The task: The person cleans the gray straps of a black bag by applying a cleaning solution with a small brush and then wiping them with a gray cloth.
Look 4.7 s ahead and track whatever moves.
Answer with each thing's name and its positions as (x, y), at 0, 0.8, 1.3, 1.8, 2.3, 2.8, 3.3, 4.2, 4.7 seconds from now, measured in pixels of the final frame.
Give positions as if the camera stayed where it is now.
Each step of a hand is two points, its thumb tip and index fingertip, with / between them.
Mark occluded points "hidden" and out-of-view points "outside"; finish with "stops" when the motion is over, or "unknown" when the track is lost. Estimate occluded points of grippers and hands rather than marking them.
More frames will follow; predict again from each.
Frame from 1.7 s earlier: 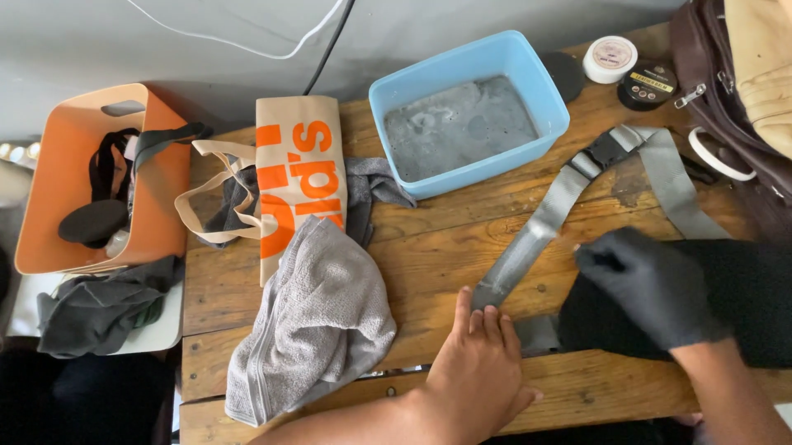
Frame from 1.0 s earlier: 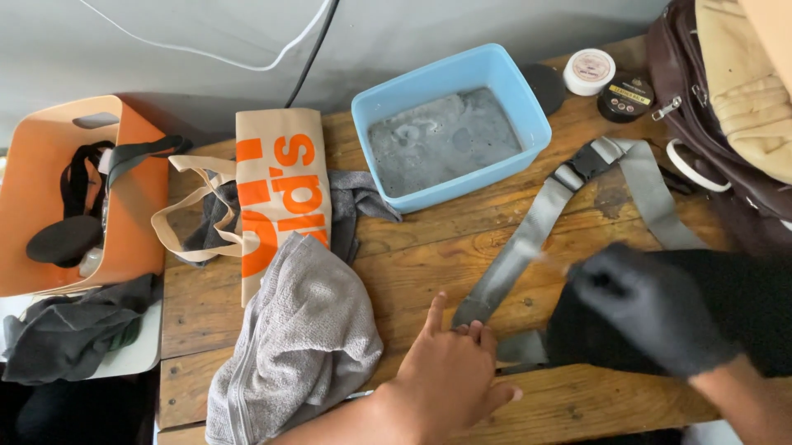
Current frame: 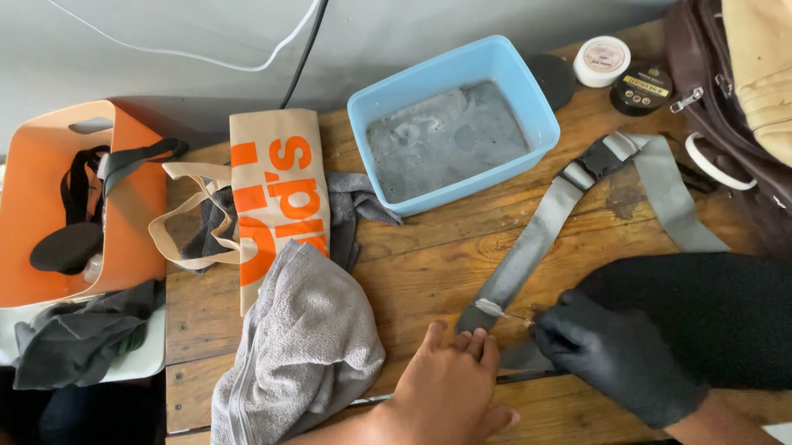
small clear toothbrush: (520, 319) (578, 240) (556, 272) (420, 125) (514, 226) (592, 241) (626, 224) (579, 253) (564, 268)
left hand: (516, 419)/(486, 337) (516, 427)/(488, 334) (515, 438)/(487, 341) (481, 363)/(496, 349) outside/(496, 344) outside/(492, 336) (542, 403)/(500, 365) (470, 342)/(453, 348) (467, 350)/(449, 350)
right hand: (548, 328)/(549, 321) (581, 262)/(598, 275) (582, 287)/(596, 285) (437, 134)/(450, 136) (532, 244)/(525, 216) (601, 275)/(595, 259) (645, 237)/(641, 223) (603, 259)/(600, 248) (591, 274)/(587, 262)

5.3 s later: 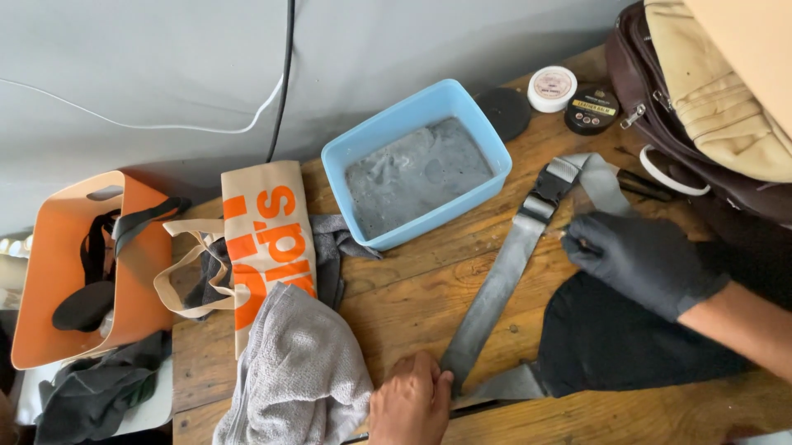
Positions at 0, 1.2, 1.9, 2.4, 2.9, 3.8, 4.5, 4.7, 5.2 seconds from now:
small clear toothbrush: (557, 232) (553, 255) (529, 280) (523, 288) (535, 242) (544, 279) (549, 267) (554, 238) (543, 251)
right hand: (567, 253)/(576, 249) (566, 280)/(572, 275) (547, 292)/(554, 290) (545, 291)/(540, 279) (550, 263)/(556, 261) (567, 303)/(563, 299) (565, 287)/(575, 284) (565, 271)/(573, 269) (555, 271)/(562, 270)

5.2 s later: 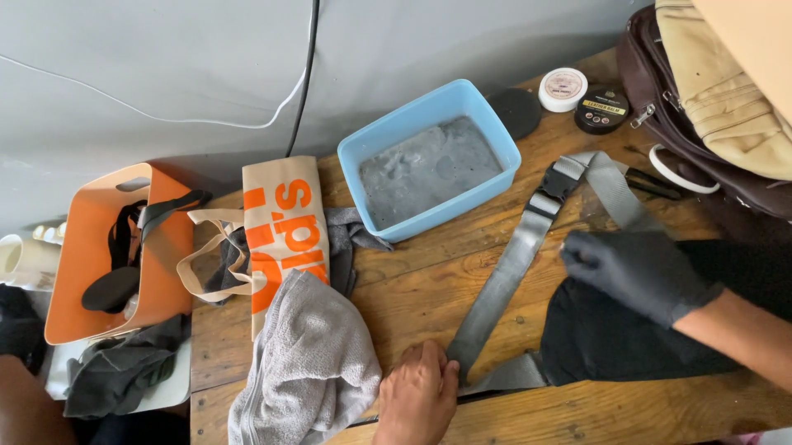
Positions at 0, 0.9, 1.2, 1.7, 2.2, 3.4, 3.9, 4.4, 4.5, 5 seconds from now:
small clear toothbrush: (557, 245) (421, 139) (419, 145) (574, 202) (547, 205) (557, 217) (550, 216) (545, 239) (557, 216) (572, 213)
black bag with gray strap: (643, 328) (643, 328) (643, 328) (643, 328) (629, 302) (623, 315) (617, 321) (616, 328) (617, 321) (627, 312)
left hand: (453, 367)/(439, 367) (347, 226)/(319, 228) (344, 242)/(334, 251) (372, 239)/(355, 255) (549, 162)/(564, 163) (538, 184)/(553, 178) (556, 170)/(562, 171) (559, 177)/(566, 168) (555, 176)/(564, 167) (558, 182)/(553, 154)
right hand: (568, 266)/(576, 264) (429, 145)/(436, 143) (424, 150)/(438, 149) (593, 211)/(590, 200) (562, 219)/(571, 218) (581, 231)/(572, 210) (565, 242)/(555, 219) (562, 243)/(563, 241) (573, 235)/(563, 221) (589, 240)/(578, 227)

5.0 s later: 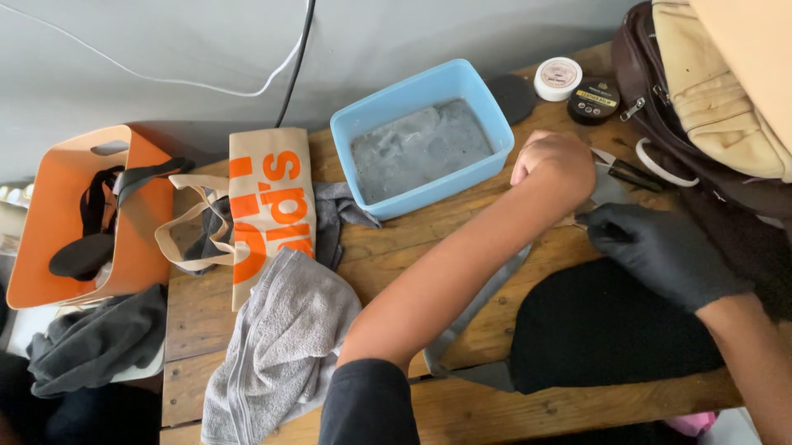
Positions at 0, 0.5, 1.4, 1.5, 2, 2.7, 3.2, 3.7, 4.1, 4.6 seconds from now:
small clear toothbrush: (574, 222) (565, 231) (597, 264) (614, 256) (555, 250) (559, 232) (557, 231) (552, 224) (549, 223) (541, 222)
light gray towel: (280, 344) (280, 344) (280, 344) (280, 344) (330, 355) (507, 290) (463, 371) (506, 303) (438, 351) outside
black bag with gray strap: (619, 324) (621, 333) (607, 349) stops
left hand: (560, 191)/(557, 162) (559, 166)/(559, 151) (466, 217)/(474, 226) (397, 278)/(385, 272) (328, 362)/(303, 306) (553, 276)/(536, 221) (484, 360)/(468, 314) (549, 280)/(536, 229) (493, 327)/(478, 283) (391, 408)/(371, 362)
right hand: (590, 251)/(579, 237) (582, 259)/(567, 242) (623, 288)/(610, 260) (640, 286)/(624, 254) (582, 276)/(563, 247) (589, 265)/(568, 232) (586, 264)/(567, 227) (579, 258)/(569, 232) (588, 255)/(558, 223) (575, 258)/(550, 223)

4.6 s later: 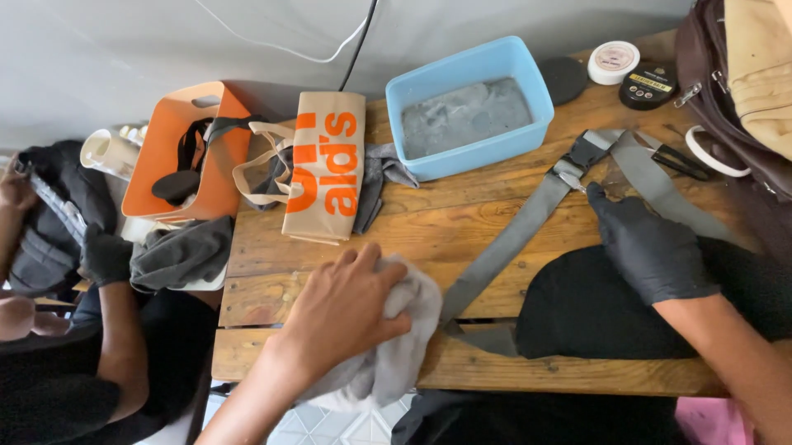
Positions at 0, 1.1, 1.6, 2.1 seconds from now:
small clear toothbrush: (582, 188) (583, 191) (581, 196) (597, 175)
light gray towel: (377, 331) (426, 250) (422, 256) (342, 283)
left hand: (410, 318)/(398, 280) (457, 266)/(461, 199) (480, 298)/(494, 261) (489, 274)/(458, 217)
right hand: (613, 226)/(591, 190) (612, 234)/(594, 195) (614, 227)/(592, 194) (618, 209)/(611, 174)

